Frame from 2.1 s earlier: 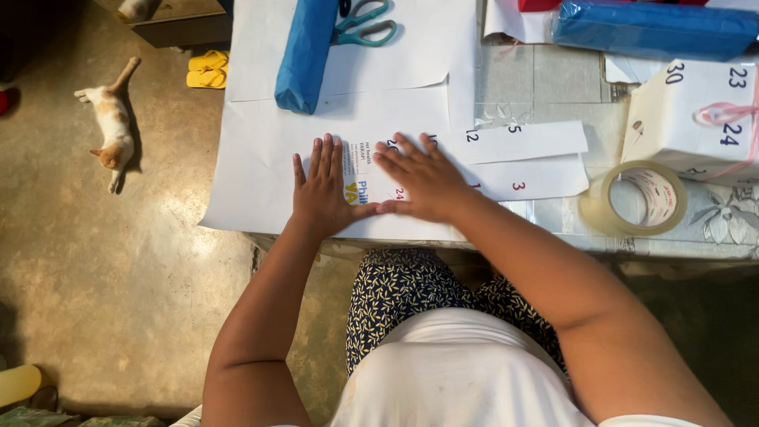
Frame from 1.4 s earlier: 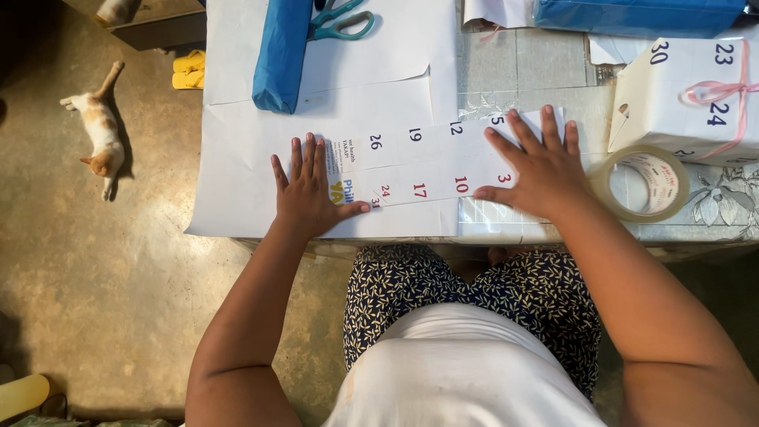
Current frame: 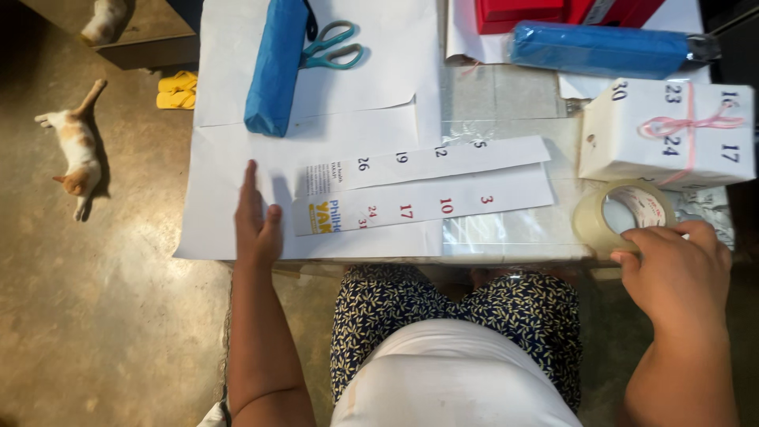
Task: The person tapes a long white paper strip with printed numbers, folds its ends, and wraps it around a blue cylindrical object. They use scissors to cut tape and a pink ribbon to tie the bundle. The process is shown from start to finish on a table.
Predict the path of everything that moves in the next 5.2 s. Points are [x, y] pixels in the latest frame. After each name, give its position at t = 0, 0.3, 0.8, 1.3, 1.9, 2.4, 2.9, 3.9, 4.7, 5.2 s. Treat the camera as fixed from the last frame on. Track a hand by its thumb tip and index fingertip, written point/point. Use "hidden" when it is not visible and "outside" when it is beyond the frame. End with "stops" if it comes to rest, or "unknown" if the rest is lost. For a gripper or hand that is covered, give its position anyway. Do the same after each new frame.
roll of clear tape: [624, 218] [563, 196] [489, 227] [476, 221] [457, 221] [473, 230] [465, 222] [482, 236] stops
left hand: [280, 199]/[251, 163] [329, 210]/[308, 179] [442, 262]/[437, 220] [438, 264]/[443, 251] [427, 276]/[433, 239] [433, 265]/[444, 257] [432, 276]/[428, 231] [429, 256]/[424, 246] [413, 249]/[419, 246] [423, 251]/[433, 235]
right hand: [620, 256]/[634, 238] [559, 241]/[570, 226] [492, 249]/[492, 241] [471, 274]/[476, 229] [463, 254]/[453, 249] [471, 291]/[463, 238] [458, 262]/[449, 250] [467, 267]/[472, 264] [484, 264]/[482, 271] [487, 264]/[480, 267]

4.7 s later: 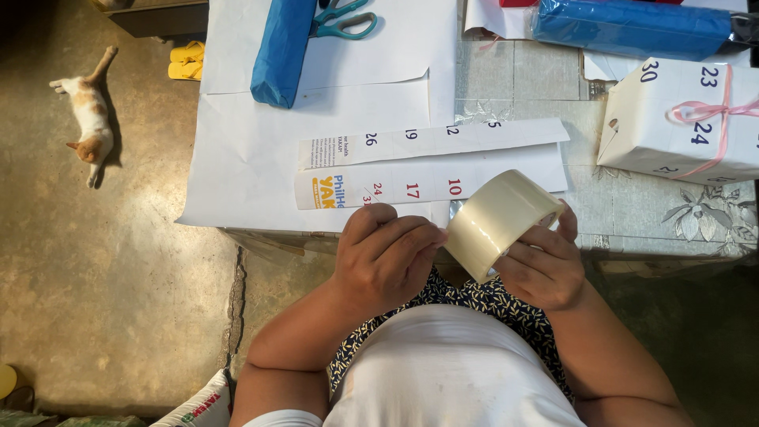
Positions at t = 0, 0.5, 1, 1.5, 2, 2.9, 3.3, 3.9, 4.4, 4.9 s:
roll of clear tape: [500, 225] [504, 223] [497, 220] [470, 216] [443, 227] [363, 223] [363, 215] [375, 230] stops
teal-handled scissors: [321, 25] [321, 25] [321, 25] [321, 25] [321, 25] [321, 25] [319, 37] [364, 50] [456, 165] [433, 182]
blue folded umbrella with black strap: [285, 36] [285, 36] [285, 36] [285, 36] [285, 36] [285, 36] [285, 36] [291, 58] [312, 66] [312, 66]
left hand: [429, 235]/[436, 232] [439, 237]/[451, 221] [431, 217]/[435, 213] [432, 225]/[427, 210] [407, 209]/[418, 200] [352, 197]/[339, 185] [385, 245]/[355, 192] [395, 251]/[370, 191] [395, 243]/[371, 172] [396, 247]/[375, 160]
right hand: [499, 254]/[497, 261] [502, 253]/[496, 256] [493, 255]/[487, 253] [485, 258]/[479, 254] [445, 270]/[448, 250] [386, 116]/[381, 126] [356, 42]/[340, 17] [409, 53]/[405, 35] [514, 198]/[507, 155] [486, 210]/[479, 171]

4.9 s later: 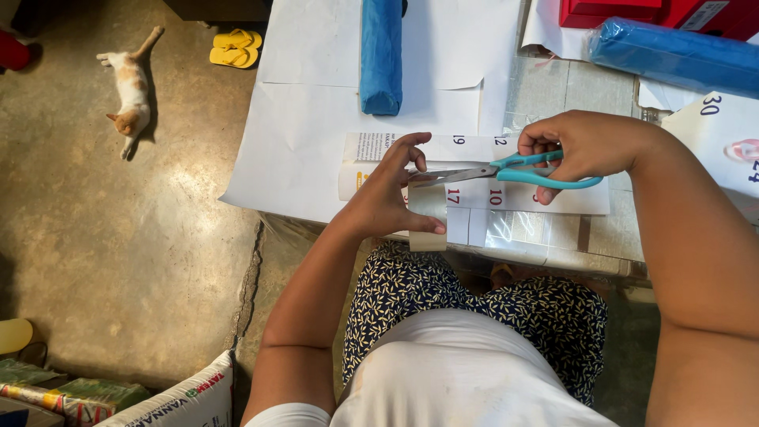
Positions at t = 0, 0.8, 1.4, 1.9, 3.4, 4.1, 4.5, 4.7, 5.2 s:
teal-handled scissors: [496, 170] [500, 173] [556, 217] [569, 203] stops
left hand: [443, 232]/[432, 145] [445, 234]/[431, 141] [452, 239]/[424, 141] [455, 243]/[435, 159] [449, 250]/[422, 184] [445, 254]/[424, 188] [442, 256]/[423, 186] stops
right hand: [537, 207]/[533, 169] [529, 203]/[544, 176] [589, 242]/[584, 204] [509, 196]/[517, 155] [428, 148]/[440, 119] [433, 162]/[448, 131] [429, 169]/[451, 131] [439, 170]/[457, 133] [418, 167]/[452, 122]

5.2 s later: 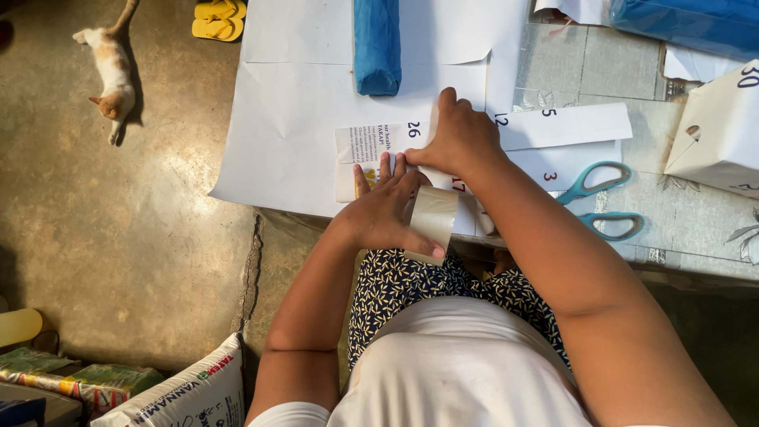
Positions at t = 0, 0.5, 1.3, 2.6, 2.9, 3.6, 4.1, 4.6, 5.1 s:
roll of clear tape: [431, 224] [428, 222] [432, 211] [483, 222] [477, 221] [488, 222] stops
teal-handled scissors: [569, 205] [569, 205] [569, 205] [569, 205] [569, 205] [561, 219] [644, 191] [567, 156] [556, 159]
left hand: [435, 261]/[419, 179] [433, 257]/[420, 180] [450, 230]/[408, 180] [478, 163]/[463, 158] [477, 229]/[468, 148] [482, 231]/[463, 152] [486, 234]/[465, 154] [486, 236]/[467, 153] [486, 240]/[466, 154]
right hand: [412, 160]/[448, 108] [445, 163]/[451, 116] [460, 180]/[461, 183] [479, 216]/[477, 198] [506, 215]/[493, 202] [601, 237]/[593, 206] [684, 246]/[685, 189] [611, 199]/[618, 153] [606, 201]/[612, 154]

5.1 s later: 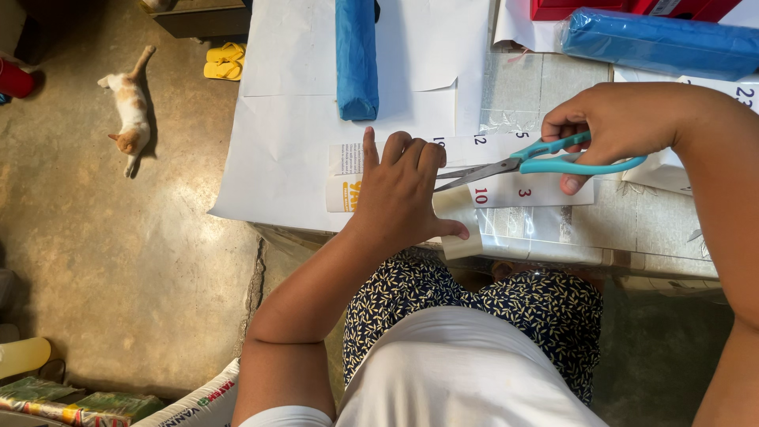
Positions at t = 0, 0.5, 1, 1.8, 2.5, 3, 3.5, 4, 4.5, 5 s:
white paper strip with printed numbers: [459, 166] [459, 166] [459, 166] [459, 166] [459, 166] [459, 166] [459, 166] [477, 171] [458, 175] [458, 172]
roll of clear tape: [457, 221] [456, 222] [460, 229] [438, 173] [411, 94] [405, 106] stops
teal-handled scissors: [516, 164] [523, 162] [578, 135] [670, 222] stops
left hand: [462, 239]/[437, 161] [462, 241]/[438, 165] [464, 252]/[425, 156] [443, 183]/[372, 116] [431, 121]/[383, 62] [433, 188]/[462, 160] [393, 158]/[393, 103] [439, 210]/[420, 166] [437, 211]/[420, 166] [445, 219]/[434, 169]
right hand: [567, 200]/[570, 160] [568, 194]/[580, 165] [614, 204]/[640, 150] [699, 255]/[723, 209] [666, 185]/[698, 163] [479, 161]/[487, 128] [533, 118]/[554, 108] [420, 165]/[455, 109] [500, 156]/[535, 116] [490, 165]/[510, 133]

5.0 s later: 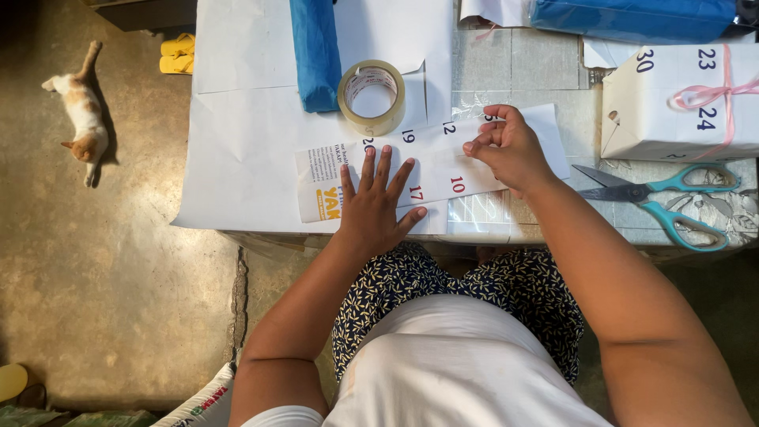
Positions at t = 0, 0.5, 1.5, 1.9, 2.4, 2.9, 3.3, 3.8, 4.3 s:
left hand: [424, 210]/[409, 159] [425, 209]/[410, 158] [425, 208]/[409, 157] [426, 210]/[411, 158] [427, 212]/[412, 159] [350, 198]/[325, 159] [347, 197]/[321, 159] [350, 199]/[304, 162] [330, 197]/[298, 171]
right hand: [466, 150]/[485, 114] [465, 148]/[488, 114] [474, 148]/[498, 118] [449, 157]/[482, 118] [439, 161]/[478, 127] [451, 160]/[478, 129] [386, 193]/[380, 163] [394, 196]/[381, 153] [398, 200]/[389, 157]

